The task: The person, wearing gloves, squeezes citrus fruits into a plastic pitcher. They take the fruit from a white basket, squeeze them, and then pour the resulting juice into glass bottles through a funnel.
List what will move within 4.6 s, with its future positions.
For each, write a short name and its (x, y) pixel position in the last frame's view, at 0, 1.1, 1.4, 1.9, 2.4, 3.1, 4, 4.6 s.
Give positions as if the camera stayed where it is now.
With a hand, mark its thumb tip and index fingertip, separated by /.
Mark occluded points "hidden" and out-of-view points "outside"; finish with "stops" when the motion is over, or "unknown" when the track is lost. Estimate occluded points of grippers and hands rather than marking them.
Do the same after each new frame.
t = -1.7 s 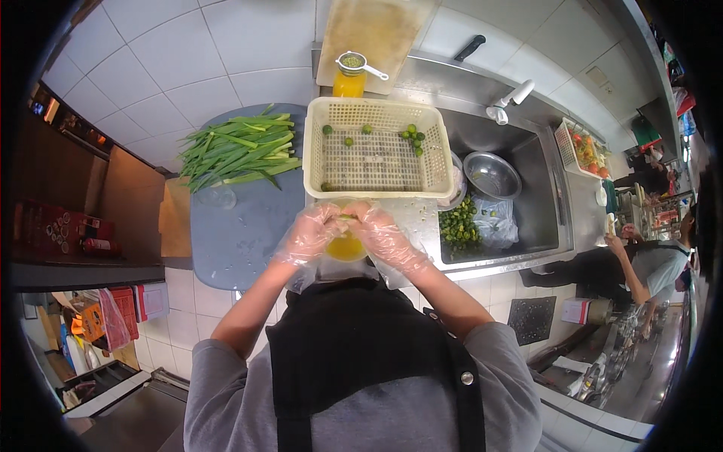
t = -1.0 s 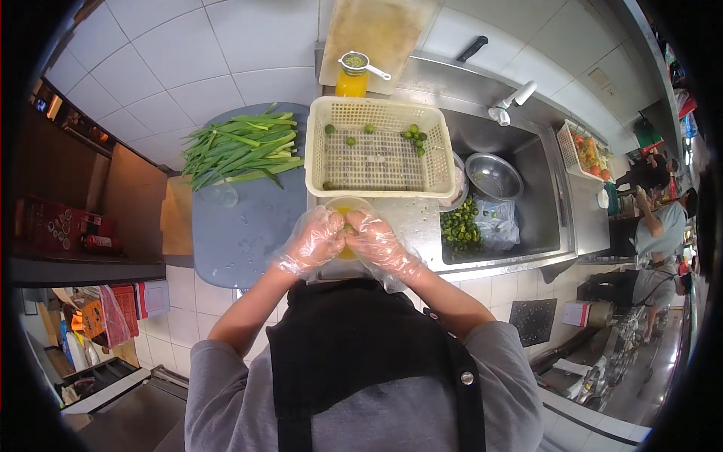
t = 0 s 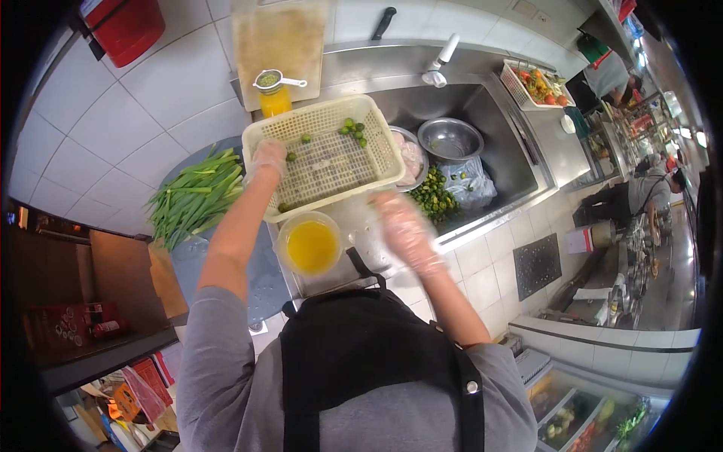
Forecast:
small green lime: (269, 150) (302, 236) (298, 235) (304, 237) (305, 232) (305, 240) (302, 239) hidden
small green lime: (291, 157) (291, 157) (291, 157) (291, 157) (291, 157) (291, 157) (291, 154) (320, 175)
left hand: (275, 153)/(275, 150) (306, 239)/(304, 224) (305, 238)/(301, 221) (301, 238)/(302, 228) (299, 236)/(301, 227) (305, 240)/(306, 233) (293, 154)/(293, 155) (319, 181)/(325, 169)
right hand: (385, 209)/(375, 196) (306, 225)/(303, 223) (310, 229)/(305, 225) (311, 239)/(311, 234) (317, 231)/(313, 227) (313, 245)/(313, 241) (306, 242)/(308, 236) (384, 193)/(382, 174)

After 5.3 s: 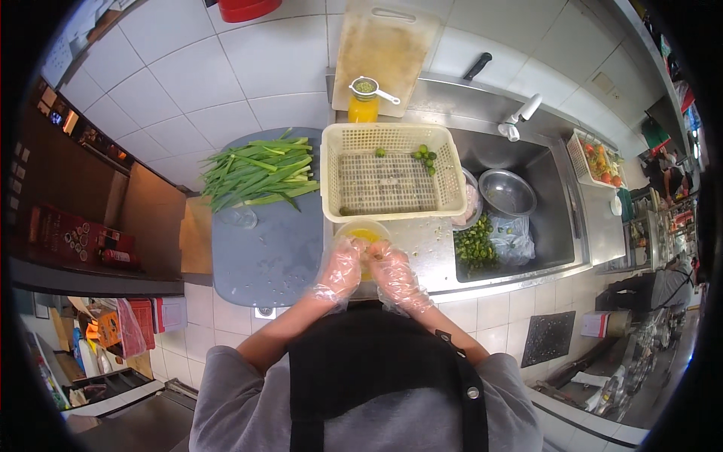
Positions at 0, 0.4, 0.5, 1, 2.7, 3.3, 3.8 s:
small green lime: (381, 153) (381, 153) (381, 153) (381, 153) (379, 148) (400, 170) (371, 246)
left hand: (359, 246)/(363, 245) (363, 241)/(366, 236) (363, 245)/(365, 236) (358, 251)/(359, 245) (377, 149)/(378, 146) (401, 177)/(403, 166) (367, 251)/(371, 233)
right hand: (366, 253)/(370, 252) (376, 247)/(379, 246) (375, 246)/(377, 244) (362, 253)/(364, 244) (355, 249)/(355, 246) (456, 228)/(465, 218) (369, 244)/(363, 234)

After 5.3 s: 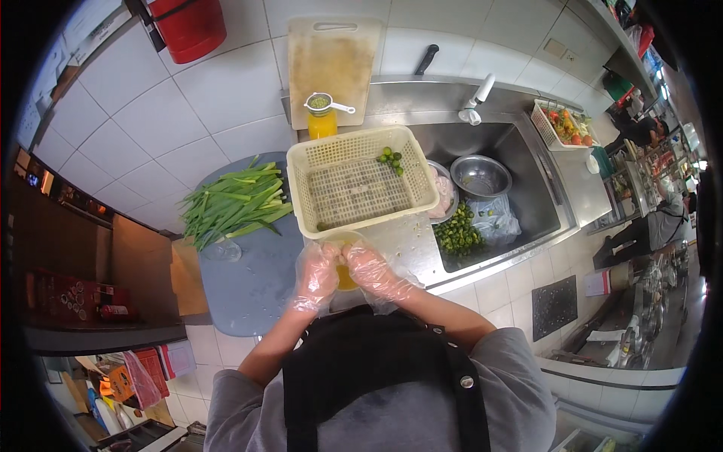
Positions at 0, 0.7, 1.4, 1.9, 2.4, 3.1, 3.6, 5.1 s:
small green lime: (341, 253) (340, 261) (347, 264) (466, 219) hidden hidden hidden hidden
small green lime: hidden hidden hidden hidden (390, 160) (346, 207) (348, 248) (339, 257)
left hand: (333, 254)/(339, 250) (338, 259)/(339, 248) (338, 269)/(338, 260) (343, 280)/(349, 271) (334, 268)/(340, 258) (332, 239)/(330, 226) (345, 261)/(345, 246) (338, 258)/(335, 253)
right hand: (348, 255)/(347, 255) (345, 259)/(349, 251) (349, 255)/(347, 257) (459, 216)/(462, 216) (388, 161)/(390, 156) (351, 203)/(343, 200) (348, 251)/(344, 246) (342, 256)/(341, 251)

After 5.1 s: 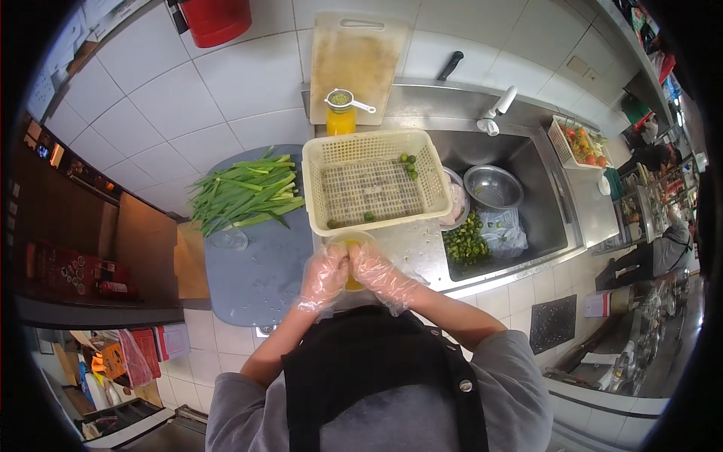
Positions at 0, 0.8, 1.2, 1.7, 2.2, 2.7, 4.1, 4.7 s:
small green lime: (348, 257) (349, 257) (471, 218) hidden hidden hidden hidden hidden
small green lime: (368, 217) (368, 217) (368, 217) (371, 213) (347, 248) (345, 254) (349, 245) (343, 255)
left hand: (346, 257)/(344, 252) (346, 259)/(346, 253) (359, 254)/(359, 240) (335, 261)/(339, 250) (342, 255)/(343, 244) (340, 258)/(339, 245) (341, 251)/(340, 241) (342, 257)/(341, 249)
right hand: (351, 255)/(350, 250) (353, 259)/(356, 253) (470, 228)/(471, 219) (366, 207)/(370, 204) (358, 250)/(355, 244) (351, 253)/(350, 247) (350, 248)/(344, 235) (351, 254)/(350, 258)

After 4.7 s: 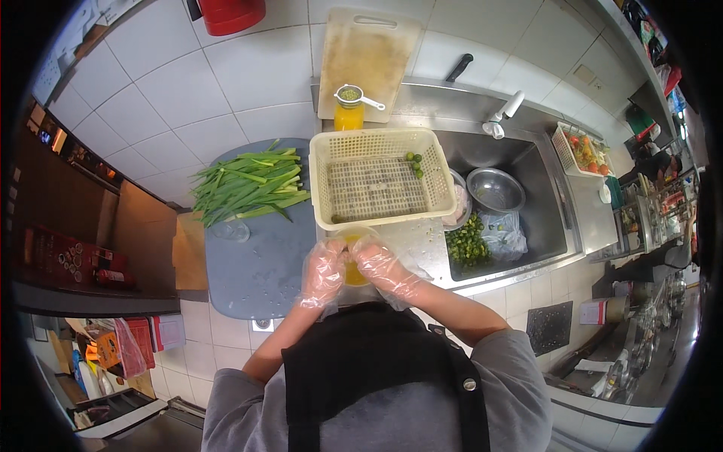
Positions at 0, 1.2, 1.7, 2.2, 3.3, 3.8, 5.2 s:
small green lime: (347, 250) (399, 245) hidden hidden hidden hidden hidden
small green lime: hidden hidden hidden (393, 165) (352, 248) (353, 248) (406, 237)
left hand: (345, 252)/(344, 244) (380, 257)/(391, 245) (350, 262)/(360, 249) (333, 265)/(338, 248) (345, 254)/(352, 238) (353, 244)/(356, 240) (385, 254)/(391, 229)
right hand: (354, 250)/(352, 253) (405, 237)/(394, 231) (436, 173)/(433, 165) (388, 169)/(390, 166) (351, 254)/(351, 245) (357, 248)/(355, 240) (409, 233)/(403, 227)

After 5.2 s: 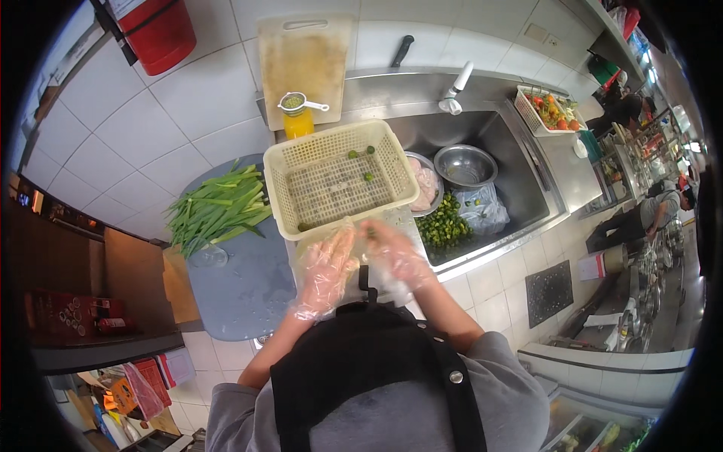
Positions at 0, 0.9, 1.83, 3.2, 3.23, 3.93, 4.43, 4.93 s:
white plastic basket: (340, 179) (340, 179) (340, 179) (350, 168) (348, 169) (360, 171) (361, 158) (370, 154)
small green lime: (368, 177) (334, 200) (321, 246) (417, 208) (428, 202) hidden hidden hidden
small dark green lime: (303, 226) (303, 226) hidden (365, 201) (368, 199) (396, 198) (351, 221) (322, 257)
left hand: (350, 255)/(350, 229) (316, 260)/(312, 243) (293, 228)/(287, 220) (304, 194)/(299, 184) (303, 195)/(299, 185) (315, 201)/(312, 193) (311, 182)/(305, 176) (317, 181)/(308, 170)
right hand: (372, 229)/(366, 223) (337, 207)/(338, 198) (328, 249)/(326, 245) (419, 217)/(413, 205) (433, 209)/(427, 196) (390, 195)/(390, 188) (359, 232)/(349, 219) (323, 257)/(318, 250)

